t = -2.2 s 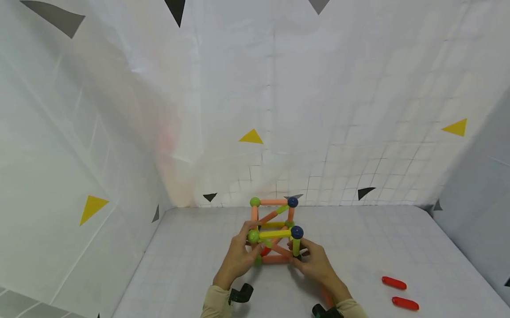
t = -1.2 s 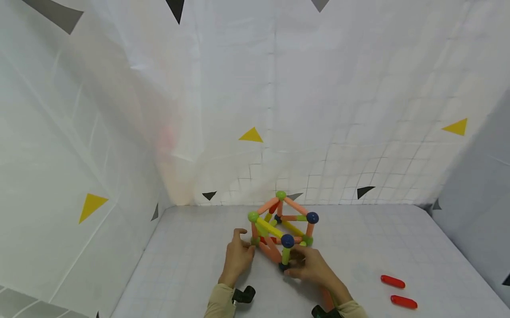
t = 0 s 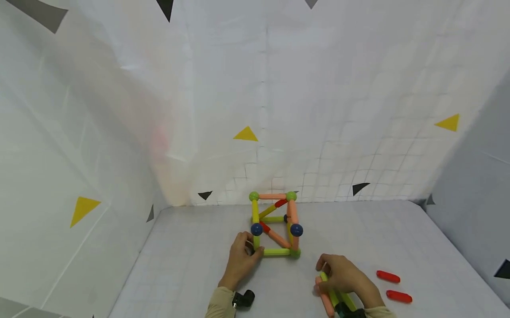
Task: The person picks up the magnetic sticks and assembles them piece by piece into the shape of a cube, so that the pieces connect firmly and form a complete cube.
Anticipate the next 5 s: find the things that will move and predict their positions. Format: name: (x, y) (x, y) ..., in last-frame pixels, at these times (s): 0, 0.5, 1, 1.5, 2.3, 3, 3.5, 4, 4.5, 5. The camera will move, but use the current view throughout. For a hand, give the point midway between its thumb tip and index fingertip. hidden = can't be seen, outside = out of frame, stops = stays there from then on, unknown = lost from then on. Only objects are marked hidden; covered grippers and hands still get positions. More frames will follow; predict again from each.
long pink magnetic stick: (324, 296) (324, 293) (317, 268) (319, 230) (277, 228) stops
short red magnetic stick: (388, 276) (388, 276) (388, 276) (388, 276) (388, 276) (388, 276) (388, 276) (388, 276) (388, 276) (371, 263)
left hand: (265, 245) (263, 236) (264, 225) (266, 229) (265, 228) (265, 229) (266, 230) (268, 229) (268, 230) (265, 227)
right hand: (321, 279) (321, 280) (317, 253) (331, 228) (290, 228) (289, 230) (291, 230) (338, 238) (386, 279) (369, 264)

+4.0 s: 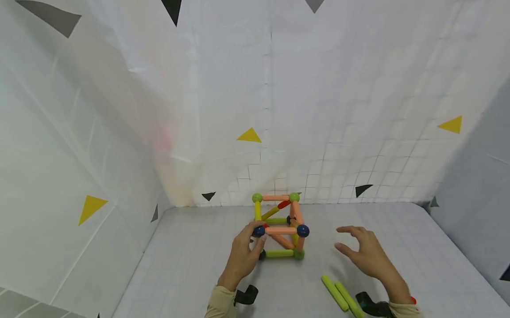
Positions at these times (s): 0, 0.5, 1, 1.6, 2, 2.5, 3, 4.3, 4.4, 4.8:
short red magnetic stick: (392, 278) (392, 277) (375, 265) (317, 258) (289, 252) (272, 241) stops
long lime green magnetic stick: (335, 292) (335, 292) (335, 292) (335, 292) (335, 292) (335, 292) (335, 292) (333, 292) (332, 291) (316, 278)
right hand: (341, 239) (390, 280) (373, 266) (319, 258) (294, 252) (278, 241) (281, 245) (334, 291) (333, 292) (320, 280)

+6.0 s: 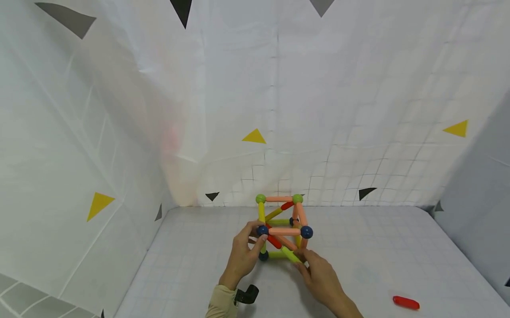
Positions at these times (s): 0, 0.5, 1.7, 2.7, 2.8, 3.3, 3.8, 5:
long lime green magnetic stick: (293, 258) (302, 264) (292, 257) (292, 251) stops
right hand: (299, 261) (301, 268) (293, 254) (291, 248) (291, 248) (292, 245) (290, 244) (288, 244)

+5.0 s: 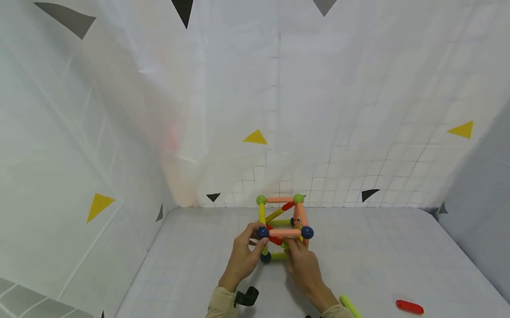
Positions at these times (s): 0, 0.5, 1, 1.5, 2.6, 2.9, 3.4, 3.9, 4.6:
long lime green magnetic stick: (352, 308) (352, 308) (352, 308) (352, 308) (351, 309) (350, 308) (338, 260) (315, 208) (279, 216)
right hand: (289, 246) (286, 245) (284, 243) (288, 246) (339, 296) (340, 297) (347, 242) (329, 201) (293, 206)

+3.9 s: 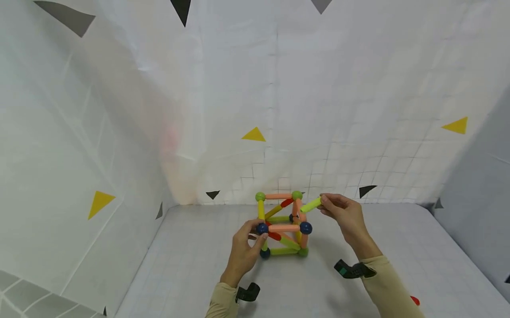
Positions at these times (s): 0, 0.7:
long lime green magnetic stick: (313, 204) (278, 213)
right hand: (327, 197) (291, 203)

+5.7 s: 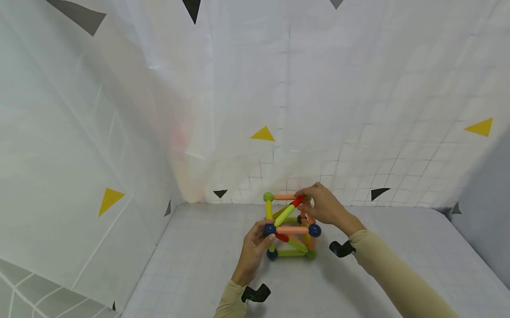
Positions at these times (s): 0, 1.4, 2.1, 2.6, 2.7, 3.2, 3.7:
right hand: (303, 202) (305, 202) (320, 226) (323, 235) (324, 230) stops

